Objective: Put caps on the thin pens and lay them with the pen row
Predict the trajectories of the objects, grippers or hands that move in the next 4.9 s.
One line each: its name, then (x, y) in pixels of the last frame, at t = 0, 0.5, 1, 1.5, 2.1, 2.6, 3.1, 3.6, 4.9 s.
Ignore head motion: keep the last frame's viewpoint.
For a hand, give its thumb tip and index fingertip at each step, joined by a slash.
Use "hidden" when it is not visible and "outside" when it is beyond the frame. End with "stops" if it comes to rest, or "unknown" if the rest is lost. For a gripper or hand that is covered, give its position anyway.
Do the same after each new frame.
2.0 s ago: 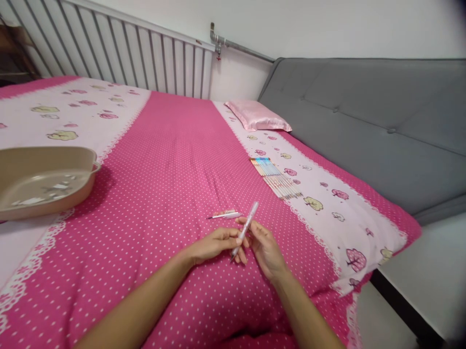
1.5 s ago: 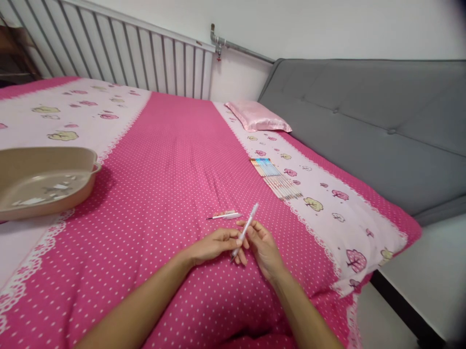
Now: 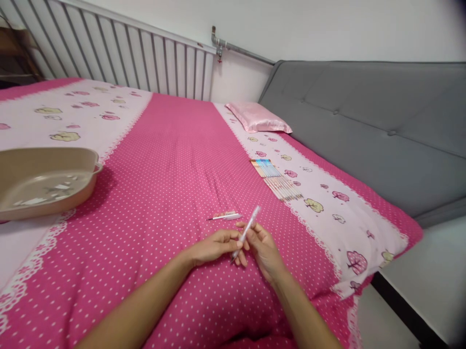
pale lilac thin pen: (247, 232) (246, 232) (244, 233) (245, 229) (245, 228) (243, 224) (232, 210) (229, 208) (269, 195)
left hand: (246, 243)/(249, 251) (246, 245)/(247, 251) (244, 240)/(250, 251) (247, 242)/(249, 247) (248, 245)/(244, 250) (249, 240)/(244, 242) (238, 223)/(240, 219) (237, 220)/(240, 216) (241, 242)/(240, 247)
right hand: (247, 229)/(241, 225) (244, 231)/(240, 227) (246, 230)/(238, 227) (245, 229)/(241, 231) (244, 229)/(240, 230) (243, 229)/(238, 227) (235, 236)/(235, 230) (235, 235)/(231, 236) (275, 206)/(274, 208)

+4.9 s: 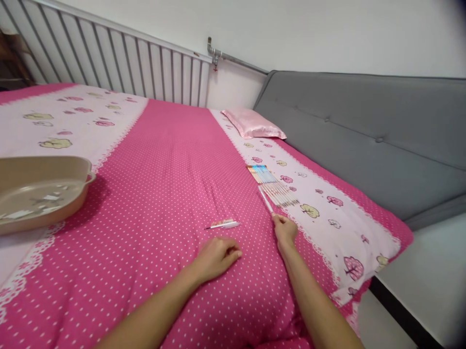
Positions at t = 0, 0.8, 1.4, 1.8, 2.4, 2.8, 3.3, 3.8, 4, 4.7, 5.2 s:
thin white pen with dark tip: (221, 226) (221, 226) (221, 226) (221, 226) (221, 226) (221, 226) (223, 225) (220, 222) (228, 220) (260, 214) (262, 214)
translucent pen cap: (232, 225) (232, 225) (232, 225) (232, 225) (232, 225) (232, 225) (232, 225) (230, 232) (226, 235) (229, 235) (235, 232)
left hand: (241, 252)/(240, 257) (241, 252)/(241, 259) (241, 253)/(240, 259) (241, 252)/(240, 260) (240, 253)/(239, 259) (233, 239)/(233, 244) (215, 230)/(217, 227) (208, 224)/(210, 229) (213, 223)/(215, 226) (228, 237)/(229, 235) (232, 235)/(234, 233)
right hand: (273, 213)/(273, 215) (276, 206)/(275, 209) (278, 207)/(277, 209) (283, 210)/(282, 210) (275, 210)/(274, 208) (270, 215)/(267, 213) (245, 226)/(239, 216) (239, 233)/(234, 219) (235, 235)/(234, 220) (265, 211)/(261, 212) (269, 210)/(275, 198)

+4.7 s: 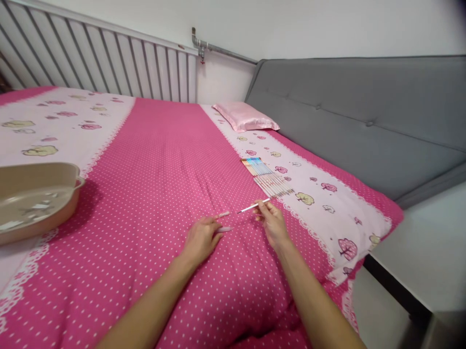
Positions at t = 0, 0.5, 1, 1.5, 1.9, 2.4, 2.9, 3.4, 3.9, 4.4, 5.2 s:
thin white pen with dark tip: (253, 206) (256, 206) (252, 207) (246, 210) (228, 213) (223, 214) (222, 211) (226, 210) (232, 217) stops
translucent pen cap: (224, 229) (230, 225) (232, 224) (231, 224) (222, 220) (219, 219) (219, 217) (223, 217) (227, 222) stops
pink patterned pen barrel: (222, 214) (222, 214) (222, 214) (222, 214) (222, 214) (222, 214) (232, 215) (248, 207) (262, 200) (256, 201) (249, 204)
left hand: (224, 230)/(225, 229) (228, 228)/(229, 227) (227, 229)/(231, 225) (228, 229)/(230, 225) (225, 222)/(224, 222) (222, 222)/(221, 223) (225, 221)/(225, 221) (226, 222)/(226, 222) (227, 227)/(227, 230) stops
right hand: (258, 202)/(255, 203) (261, 201)/(268, 189) (258, 202)/(265, 190) (249, 206)/(255, 192) (238, 213)/(239, 196) (241, 214)/(245, 198) (231, 220)/(229, 217) (242, 208)/(240, 209) (256, 202)/(252, 198) (252, 203)/(248, 199) (246, 207)/(242, 203)

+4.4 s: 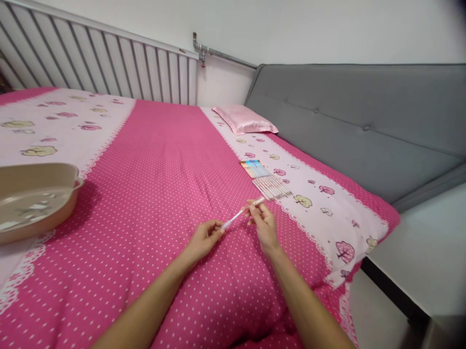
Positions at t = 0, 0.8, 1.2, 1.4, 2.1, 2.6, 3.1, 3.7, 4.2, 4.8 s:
thin white pen with dark tip: (232, 220) (233, 220) (234, 219) (234, 219) (235, 220) (236, 221) (236, 223) (240, 228) stops
translucent pen cap: (226, 225) (228, 225) (228, 224) (228, 224) (229, 227) (231, 228) (231, 231) (236, 237) stops
pink patterned pen barrel: (255, 204) (248, 206) (247, 207) (247, 207) (246, 207) stops
left hand: (228, 229)/(227, 232) (228, 229)/(228, 231) (227, 229)/(228, 231) (228, 229)/(228, 232) (228, 227)/(231, 238) (232, 234)/(230, 239) (234, 238)/(231, 240) (239, 239)/(242, 245) stops
right hand: (250, 206)/(246, 201) (245, 209)/(241, 205) (244, 210)/(239, 206) (243, 211)/(239, 206) (240, 213)/(239, 202) (239, 215)/(238, 208) (236, 217)/(237, 212) (242, 216)/(242, 205) (240, 221)/(238, 207) (242, 220)/(238, 207)

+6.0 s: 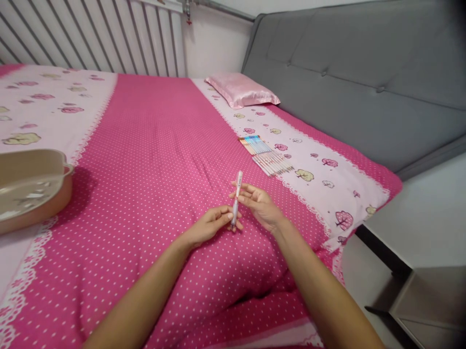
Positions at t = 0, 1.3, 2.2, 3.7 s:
thin white pen with dark tip: (236, 205) (232, 205) (212, 190) (254, 174)
translucent pen cap: (234, 214) (232, 213) (215, 196) (256, 180)
pink patterned pen barrel: (239, 184) (234, 187) (205, 175) (248, 162)
left hand: (237, 215)/(242, 219) (237, 220)/(232, 222) (224, 200)/(219, 204) (222, 201)/(219, 202)
right hand: (237, 198)/(233, 184) (230, 203)/(227, 197) (220, 209)/(219, 199) (258, 183)/(256, 185)

